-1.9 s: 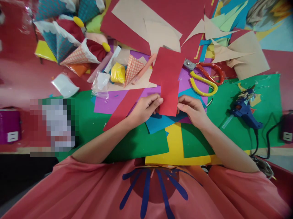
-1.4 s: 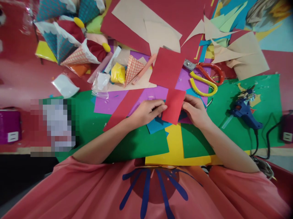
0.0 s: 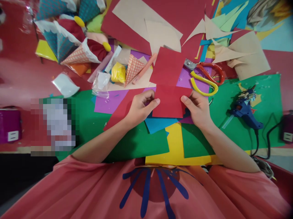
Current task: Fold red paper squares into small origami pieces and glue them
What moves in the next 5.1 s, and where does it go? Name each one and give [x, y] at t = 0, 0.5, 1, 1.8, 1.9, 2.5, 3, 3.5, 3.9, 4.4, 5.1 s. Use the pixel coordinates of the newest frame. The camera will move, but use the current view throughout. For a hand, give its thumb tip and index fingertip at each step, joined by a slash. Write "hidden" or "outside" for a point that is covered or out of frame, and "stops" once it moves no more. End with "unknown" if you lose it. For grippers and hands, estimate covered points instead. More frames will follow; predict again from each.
small creased red origami paper: [170, 102] [167, 96] [172, 95] [169, 99] [169, 99] [170, 102] [171, 109] stops
left hand: [160, 100]/[150, 105] [158, 91]/[147, 100] [151, 100]/[162, 99] [169, 109]/[162, 101] [168, 107]/[162, 102] [161, 101]/[165, 93] [167, 108]/[167, 100] [165, 105]/[168, 101] [166, 105]/[170, 101] [166, 106]/[170, 105] [166, 103]/[166, 96]
right hand: [181, 97]/[180, 97] [182, 100]/[176, 99] [185, 97]/[183, 95] [175, 108]/[177, 105] [175, 106]/[178, 106] [173, 106]/[174, 96] [171, 108]/[172, 109] [171, 108]/[172, 110] [171, 107]/[172, 110] [170, 108]/[172, 112] [170, 110]/[176, 114]

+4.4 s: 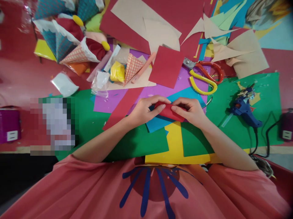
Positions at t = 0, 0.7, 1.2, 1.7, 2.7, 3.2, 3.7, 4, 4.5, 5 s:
small creased red origami paper: [169, 111] [168, 110] [168, 110] [168, 109] [168, 110] [170, 104] [170, 104] [170, 104] [166, 98] [164, 95]
left hand: [165, 105]/[169, 104] [165, 102]/[165, 95] [163, 101]/[165, 94] [163, 101]/[164, 94] [166, 101]/[162, 100] [170, 105]/[159, 109] [170, 104]/[159, 108] [171, 104]/[159, 108] [166, 98]/[155, 103] [164, 94]/[152, 101]
right hand: [170, 107]/[171, 111] [169, 108]/[175, 113] [168, 110]/[174, 112] [169, 110]/[174, 112] [169, 109]/[175, 113] [172, 105]/[178, 110] [172, 105]/[177, 110] [171, 105]/[176, 109] [169, 110]/[175, 113] [166, 110]/[173, 113]

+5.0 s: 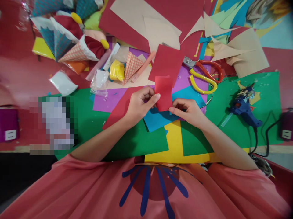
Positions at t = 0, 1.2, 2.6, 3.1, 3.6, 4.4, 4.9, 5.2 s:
small creased red origami paper: [163, 94] [163, 93] [171, 100] [173, 97] [173, 97] [177, 93] [168, 104] [168, 104]
left hand: [164, 93]/[152, 100] [170, 100]/[163, 103] [169, 101]/[159, 110] [169, 102]/[158, 110] [168, 103]/[157, 109] [166, 105]/[159, 110] [170, 99]/[158, 105] [168, 98]/[158, 105]
right hand: [166, 109]/[172, 112] [171, 106]/[172, 112] [173, 101]/[177, 107] [174, 98]/[179, 105] [174, 99]/[179, 105] [177, 94]/[182, 101] [169, 105]/[176, 111] [170, 105]/[177, 111]

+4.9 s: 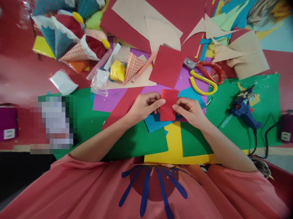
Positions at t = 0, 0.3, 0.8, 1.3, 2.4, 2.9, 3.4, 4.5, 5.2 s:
small creased red origami paper: [168, 105] [168, 105] [168, 106] [170, 110] [168, 114] [169, 116] [166, 108] [168, 104] [167, 101]
left hand: [170, 100]/[159, 106] [168, 98]/[158, 106] [167, 103]/[157, 108] [168, 106]/[157, 113] [170, 105]/[158, 112] [165, 103]/[159, 110] [163, 99]/[154, 108] [166, 101]/[156, 109] [166, 97]/[156, 106]
right hand: [170, 106]/[177, 112] [170, 106]/[177, 112] [170, 108]/[176, 111] [173, 102]/[176, 107] [170, 105]/[174, 111] [170, 107]/[176, 112] [167, 110]/[175, 114] [175, 101]/[176, 110] [173, 106]/[174, 111]

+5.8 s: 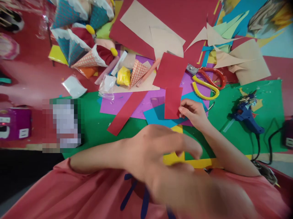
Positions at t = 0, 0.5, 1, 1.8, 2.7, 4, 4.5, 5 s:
small creased red origami paper: [173, 103] [172, 103] [172, 102] [174, 98] [178, 111] [178, 100] [180, 105] [182, 109]
right hand: [177, 108]/[180, 111] [177, 108]/[180, 111] [176, 106]/[180, 111] [182, 101]/[178, 103] [169, 111]/[177, 112] [179, 101]/[177, 99] [181, 100]/[179, 97] [180, 103]/[181, 105]

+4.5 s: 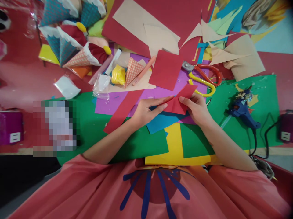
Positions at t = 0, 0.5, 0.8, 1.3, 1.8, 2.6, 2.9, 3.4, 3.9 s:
small creased red origami paper: [177, 102] [179, 106] [180, 105] [185, 99] [176, 106] [173, 113] [175, 109] [173, 107] [173, 106]
left hand: [168, 105]/[172, 101] [168, 106]/[172, 105] [170, 108]/[173, 104] [168, 106]/[170, 106] [165, 103]/[165, 106] [169, 109]/[168, 112] [169, 106]/[173, 108] [166, 107]/[174, 103] [166, 104]/[172, 102]
right hand: [178, 97]/[176, 95] [177, 100]/[178, 102] [177, 100]/[178, 103] [187, 91]/[182, 96] [178, 100]/[176, 102] [173, 111]/[170, 110] [174, 104]/[173, 101] [175, 106]/[174, 99] [171, 105]/[173, 99]

